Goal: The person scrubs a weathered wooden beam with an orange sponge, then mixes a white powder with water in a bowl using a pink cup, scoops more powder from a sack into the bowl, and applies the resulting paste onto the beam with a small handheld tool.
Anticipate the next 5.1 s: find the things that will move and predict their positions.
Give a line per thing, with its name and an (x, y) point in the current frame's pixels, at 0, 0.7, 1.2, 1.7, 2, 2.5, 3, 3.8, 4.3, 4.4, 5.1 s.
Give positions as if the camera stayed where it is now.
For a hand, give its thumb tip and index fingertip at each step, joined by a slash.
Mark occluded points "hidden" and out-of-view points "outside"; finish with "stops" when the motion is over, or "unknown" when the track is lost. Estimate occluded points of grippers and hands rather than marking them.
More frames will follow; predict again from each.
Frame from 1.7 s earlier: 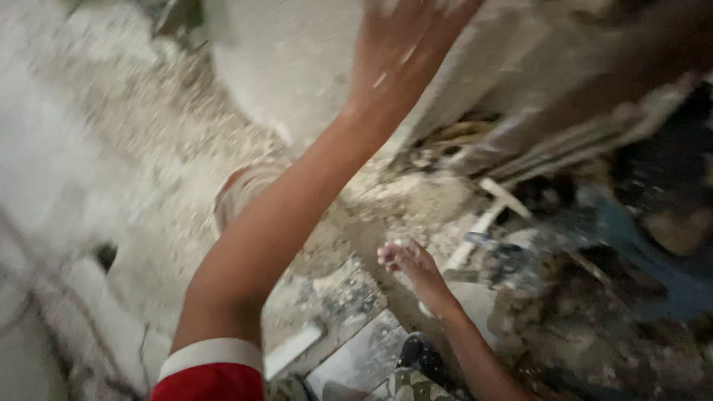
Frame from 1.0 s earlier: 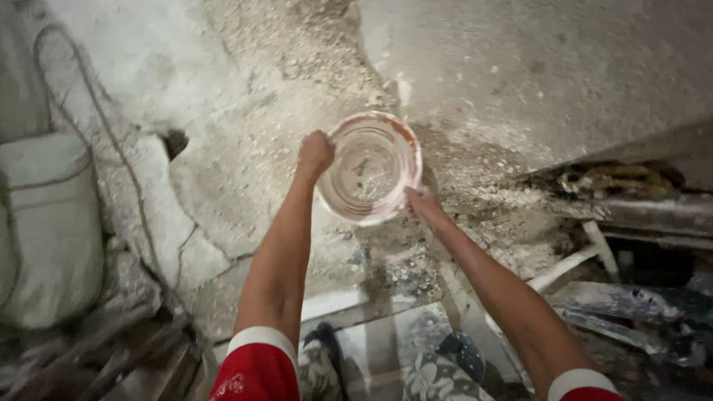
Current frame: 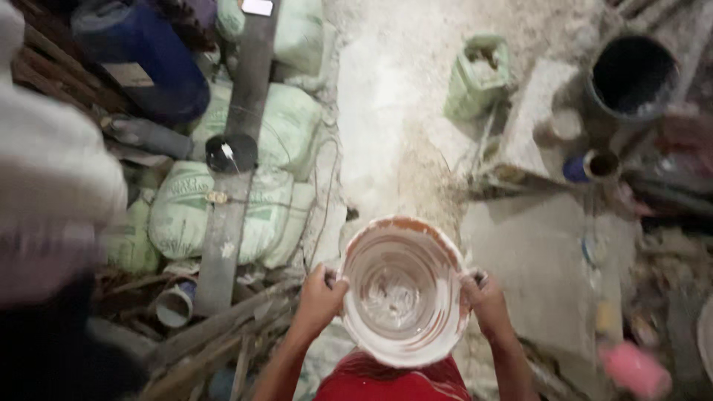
plaster-coated orange bowl: (402, 292) (421, 2) outside outside outside outside outside outside outside outside outside
left hand: (345, 279)/(338, 278) (370, 6)/(364, 9) outside outside outside outside outside outside outside outside outside
right hand: (464, 277)/(462, 285) (474, 7)/(474, 10) outside outside outside outside outside outside outside outside outside

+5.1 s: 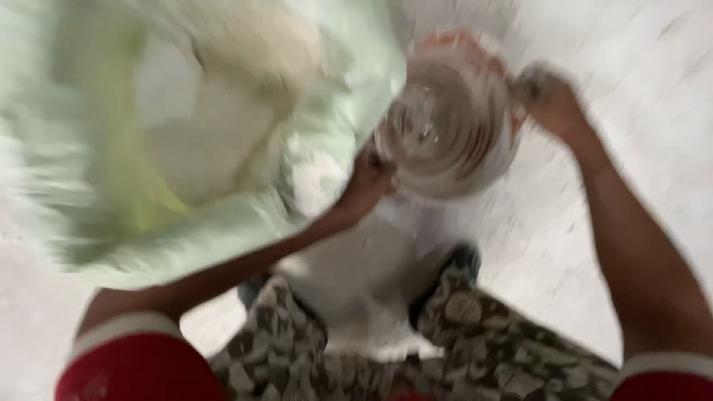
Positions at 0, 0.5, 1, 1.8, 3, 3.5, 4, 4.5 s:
plaster-coated orange bowl: (448, 117) (471, 119) stops
open green sack of white powder: (200, 128) (200, 128) (198, 24) (236, 82) (262, 104) (269, 81) (278, 84) (267, 96)
left hand: (402, 161)/(392, 141) (180, 197)/(141, 105) (33, 26)/outside (177, 124)/(148, 81) (206, 125)/(185, 72) (182, 82)/(133, 25) (279, 108)/(240, 44) (209, 107)/(169, 12)
right hand: (506, 81)/(515, 81) (353, 135)/(335, 102) (334, 11)/outside (264, 130)/(268, 118) (270, 126)/(258, 117) (330, 115)/(311, 102) (446, 116)/(442, 110) (480, 89)/(473, 83)

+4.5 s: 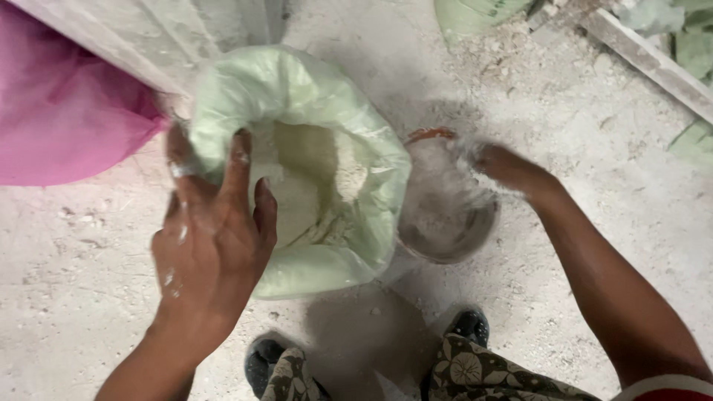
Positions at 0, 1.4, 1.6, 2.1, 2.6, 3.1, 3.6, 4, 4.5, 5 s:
open green sack of white powder: (299, 173) (297, 179) (313, 176) (326, 172) (319, 176) (240, 143) (236, 162) (252, 167) (289, 179) (307, 170)
left hand: (253, 182)/(240, 125) (272, 195)/(262, 132) (276, 177)/(267, 122) (283, 175)/(271, 118) (273, 193)/(266, 124) (147, 132)/(146, 67) (178, 156)/(171, 91) (221, 176)/(226, 110) (241, 183)/(237, 108) (265, 174)/(247, 109)
right hand: (452, 170)/(446, 166) (266, 182)/(265, 160) (317, 179)/(312, 155) (429, 189)/(429, 175) (458, 184)/(454, 174) (281, 138)/(275, 119) (247, 144)/(243, 126) (284, 144)/(276, 129) (285, 178)/(271, 164) (355, 164)/(342, 148)

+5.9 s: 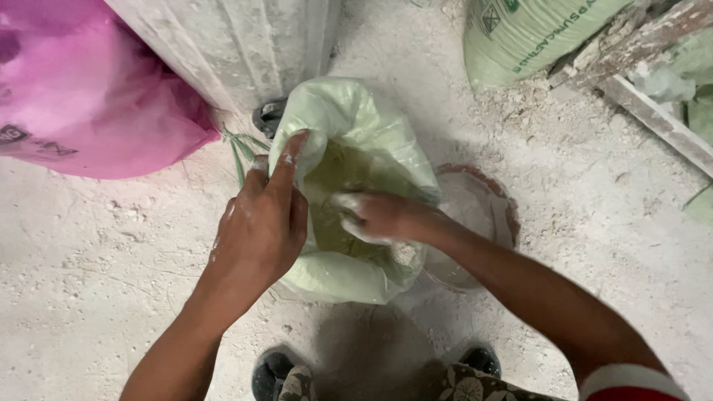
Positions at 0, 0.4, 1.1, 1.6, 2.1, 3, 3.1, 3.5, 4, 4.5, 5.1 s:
open green sack of white powder: (351, 189) (352, 187) (362, 197) (345, 190) (347, 191) (353, 192) (356, 196) (355, 196) (346, 192) (346, 193) (316, 147)
left hand: (292, 193)/(293, 127) (271, 195)/(282, 134) (301, 208)/(300, 136) (306, 193)/(301, 130) (312, 194)/(307, 132) (293, 198)/(297, 132) (296, 202)/(299, 136) (307, 197)/(304, 133) (328, 185)/(320, 131) (329, 186)/(318, 133) (222, 155)/(230, 106)
right hand: (345, 215)/(333, 206) (338, 146)/(338, 132) (328, 213)/(319, 205) (428, 186)/(419, 177) (476, 193)/(480, 193) (305, 224)/(306, 235) (313, 227)/(307, 242) (377, 210)/(354, 218) (487, 200)/(481, 205) (461, 204)/(455, 191) (430, 119)/(442, 102)

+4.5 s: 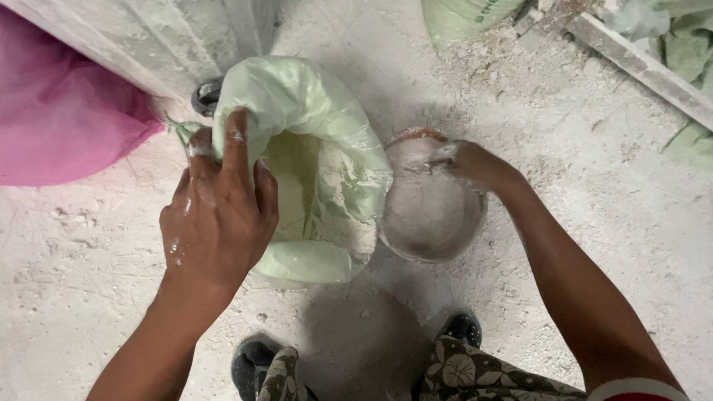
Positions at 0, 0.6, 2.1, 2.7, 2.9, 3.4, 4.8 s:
plaster-coated orange bowl: (431, 196) (431, 196) (431, 196) (431, 196) (431, 196) (431, 196) (427, 225)
open green sack of white powder: (301, 170) (266, 124) (299, 143) (285, 137) (280, 137) (251, 133) (251, 133)
left hand: (258, 164)/(231, 106) (122, 142)/(118, 84) (247, 164)/(221, 103) (248, 164)/(216, 100) (249, 167)/(217, 114) (365, 300)/(391, 280) (373, 246)/(360, 241)
right hand: (428, 169)/(422, 156) (376, 79)/(390, 60) (275, 161)/(283, 185) (439, 176)/(436, 172) (431, 185)/(429, 174) (431, 200)/(431, 195) (474, 193)/(478, 207)

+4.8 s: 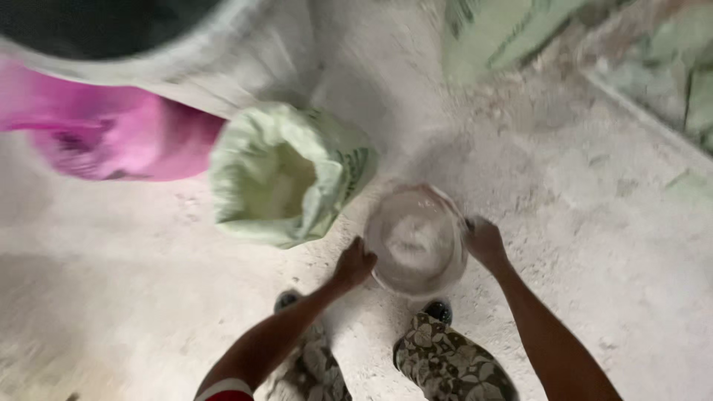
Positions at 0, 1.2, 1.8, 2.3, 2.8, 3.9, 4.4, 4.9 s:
plaster-coated orange bowl: (416, 241) outside outside outside hidden hidden hidden hidden
left hand: (376, 250)/(368, 245) outside outside outside outside outside outside outside
right hand: (460, 218)/(464, 228) outside outside outside outside outside outside outside

